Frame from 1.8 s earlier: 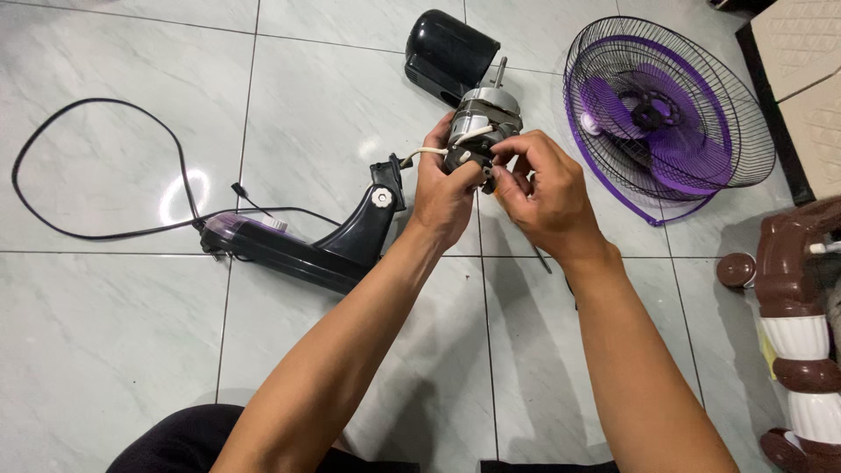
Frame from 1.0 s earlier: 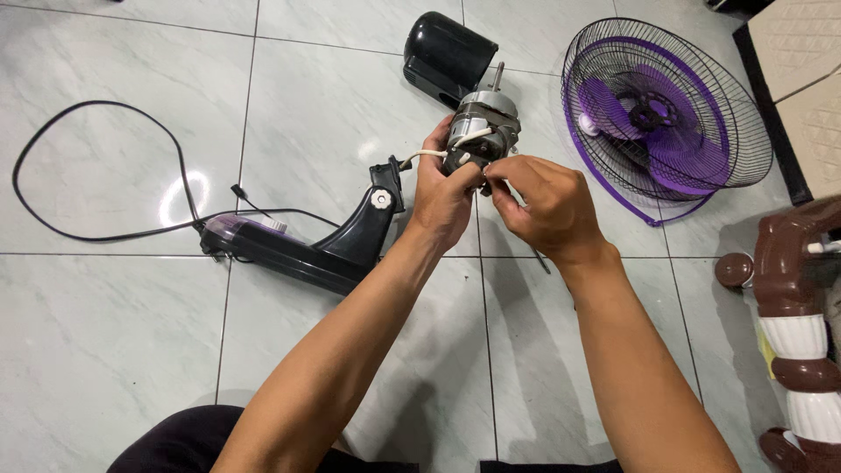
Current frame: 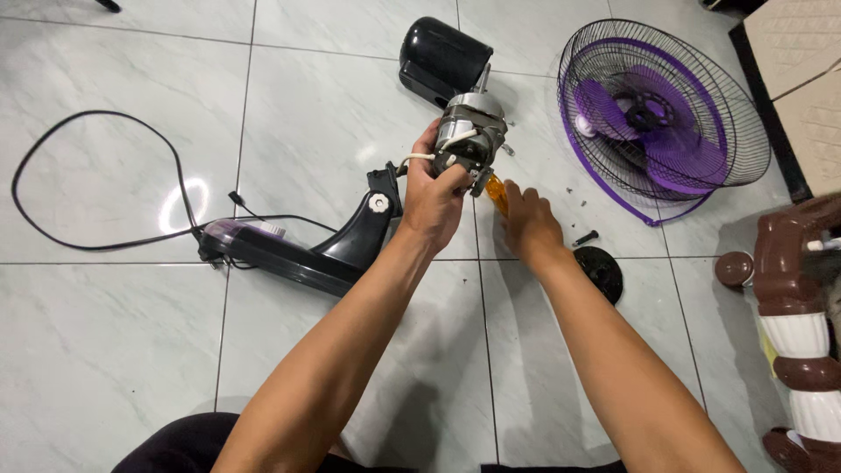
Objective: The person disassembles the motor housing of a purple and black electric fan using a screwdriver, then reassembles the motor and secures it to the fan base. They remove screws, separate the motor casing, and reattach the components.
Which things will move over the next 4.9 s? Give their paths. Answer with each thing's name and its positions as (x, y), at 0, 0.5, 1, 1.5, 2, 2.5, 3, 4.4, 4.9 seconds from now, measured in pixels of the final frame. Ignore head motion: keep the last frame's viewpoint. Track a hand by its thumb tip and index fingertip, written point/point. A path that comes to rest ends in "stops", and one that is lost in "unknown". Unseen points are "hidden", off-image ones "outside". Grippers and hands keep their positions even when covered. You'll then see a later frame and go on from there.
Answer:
silver fan motor: (469, 135) (463, 137) (462, 139) (464, 139) (464, 140) (462, 142) (458, 143) (452, 145) (451, 145)
orange-handled screwdriver: (501, 200) (555, 166) (597, 108) (591, 97) (593, 92) (537, 89) (511, 101) (509, 107) (504, 104)
left hand: (465, 175)/(442, 120) (462, 175)/(437, 122) (461, 172)/(436, 128) (461, 174)/(436, 127) (462, 175)/(437, 125) (464, 175)/(436, 127) (461, 173)/(434, 133) (455, 170)/(427, 133) (446, 175)/(428, 133)
right hand: (504, 226)/(509, 181) (556, 168)/(598, 131) (573, 114)/(689, 68) (558, 109)/(690, 57) (552, 114)/(689, 56) (495, 124)/(594, 36) (512, 80)/(544, 30) (529, 66)/(534, 37) (521, 57)/(520, 29)

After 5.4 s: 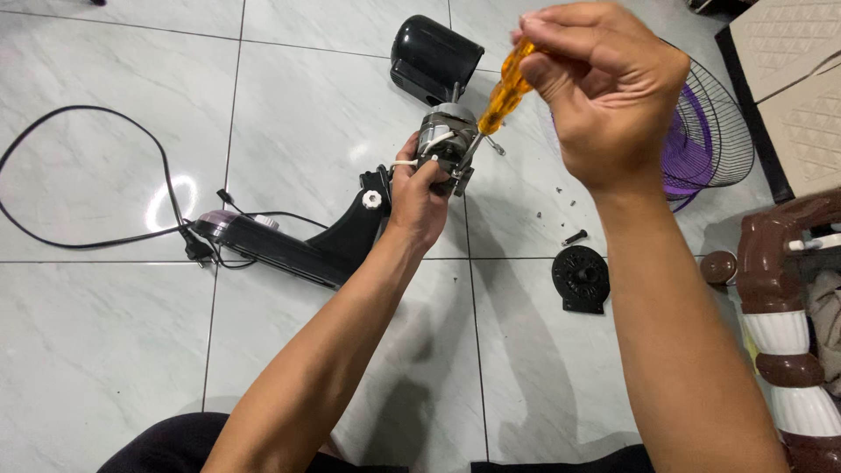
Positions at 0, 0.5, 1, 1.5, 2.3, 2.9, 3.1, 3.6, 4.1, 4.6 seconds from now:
orange-handled screwdriver: (503, 97) (498, 96) (494, 98) (495, 95) (496, 110) (579, 60) (540, 153) (505, 176) (500, 179) (554, 122)
right hand: (516, 55)/(522, 31) (508, 60)/(519, 23) (504, 59)/(511, 34) (509, 56)/(513, 25) (495, 60)/(516, 29) (534, 99)/(595, 41) (475, 166)/(507, 146) (461, 182)/(474, 162) (459, 187)/(473, 163) (541, 126)/(558, 90)

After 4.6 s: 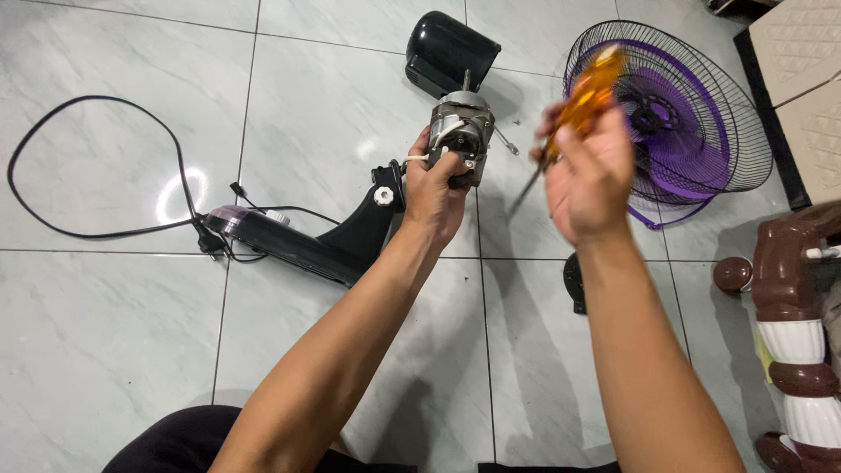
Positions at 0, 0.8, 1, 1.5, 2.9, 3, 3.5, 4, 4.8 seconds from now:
orange-handled screwdriver: (573, 121) (574, 72) (574, 72) (564, 72) (507, 87) (512, 89) (511, 84) (512, 86) (518, 89)
right hand: (559, 125)/(578, 89) (534, 90)/(643, 30) (533, 92)/(640, 26) (521, 93)/(620, 24) (512, 42)/(522, 0) (508, 37)/outside (529, 47)/(525, 16) (517, 39)/(521, 10) (526, 36)/(533, 16)

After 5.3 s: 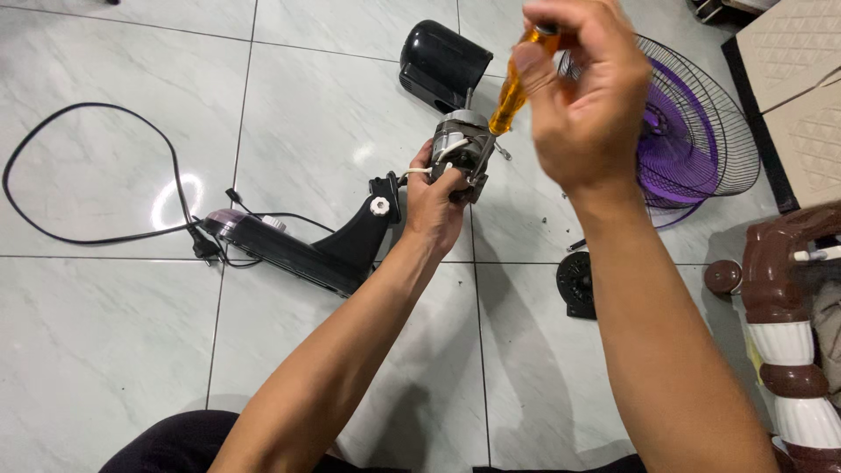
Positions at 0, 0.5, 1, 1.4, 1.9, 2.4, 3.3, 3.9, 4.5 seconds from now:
silver fan motor: (461, 151) (463, 151) (478, 175) (480, 179) (483, 186) (479, 196) (472, 199) (478, 209) (477, 214)
orange-handled screwdriver: (511, 96) (595, 66) (517, 216) (503, 210) (502, 207) (504, 211) (507, 217) stops
black and purple fan base: (306, 252) (306, 252) (306, 252) (306, 252) (306, 252) (306, 252) (287, 241) (284, 241) (324, 200)
left hand: (464, 173)/(435, 138) (459, 174)/(443, 140) (478, 204)/(438, 168) (472, 217)/(429, 168) (467, 221)/(427, 170) (467, 229)/(416, 182) (381, 249)/(348, 179) (375, 233)/(345, 194) (399, 219)/(386, 156)
right hand: (513, 49)/(527, 16) (568, 71)/(589, 44) (510, 221)/(517, 201) (494, 222)/(510, 198) (491, 225)/(507, 193) (481, 224)/(510, 193) (438, 192)/(468, 169) (443, 197)/(468, 200) (435, 202)/(459, 207)

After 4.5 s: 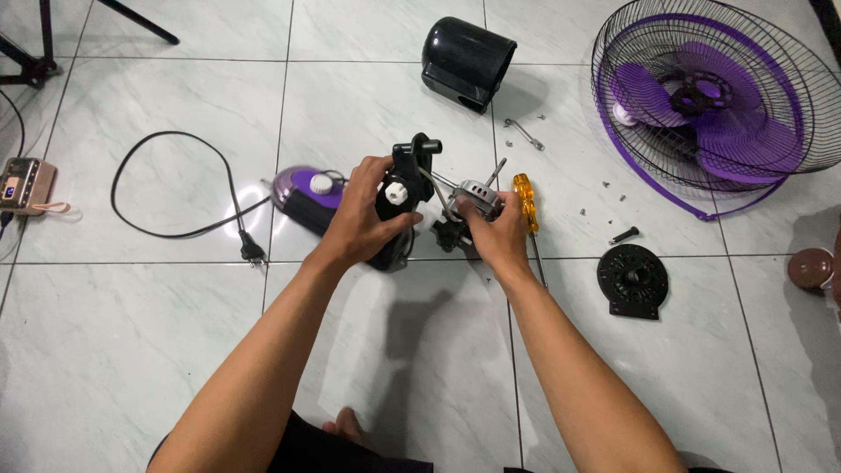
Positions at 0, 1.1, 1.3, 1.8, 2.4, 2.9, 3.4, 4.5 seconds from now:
silver fan motor: (469, 210) (451, 205) stops
black and purple fan base: (344, 210) (349, 182) (352, 180) (348, 175) stops
metal link arm: (524, 133) (524, 133) (524, 133) (521, 128) (538, 129) (461, 134) (426, 150) (425, 153)
left hand: (419, 220)/(400, 163) (412, 208)/(393, 158) (410, 215)/(398, 161) (419, 197)/(400, 160) (405, 186)/(397, 145) (416, 177)/(404, 141) (416, 176)/(403, 142) (425, 160)/(402, 161)
right hand: (459, 200)/(488, 202) (512, 160)/(525, 153) (549, 144)/(552, 125) (536, 142)/(542, 140) (551, 151)/(553, 147) (464, 163)/(464, 151) (440, 175)/(440, 165) (543, 138)/(543, 125)

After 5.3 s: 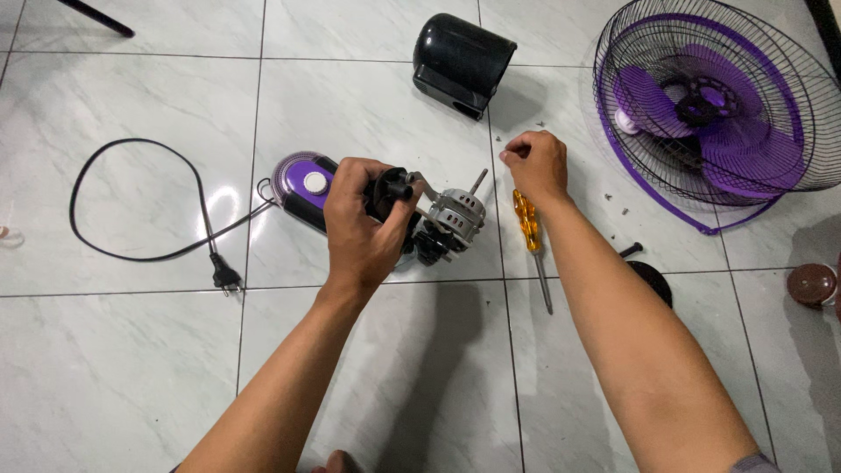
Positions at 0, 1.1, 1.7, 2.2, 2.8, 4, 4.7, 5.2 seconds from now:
black and purple fan base: (328, 196) (323, 199) (320, 200) (318, 202) (317, 203) (316, 207) stops
metal link arm: (426, 187) (424, 185) (423, 202) stops
small silver screw: (502, 155) (437, 170) (415, 175) (409, 174) stops
left hand: (422, 182)/(394, 181) (417, 181)/(392, 175) (414, 185)/(395, 173) (413, 187)/(395, 174) (413, 185)/(395, 174) (407, 193)/(404, 166) (406, 187)/(402, 167) (407, 186)/(403, 167)
right hand: (503, 155)/(510, 149) (441, 172)/(438, 164) (423, 180)/(434, 158) (419, 178)/(412, 171) (416, 178)/(414, 168) (420, 182)/(418, 168) (421, 177)/(413, 170) (416, 174)/(416, 166)

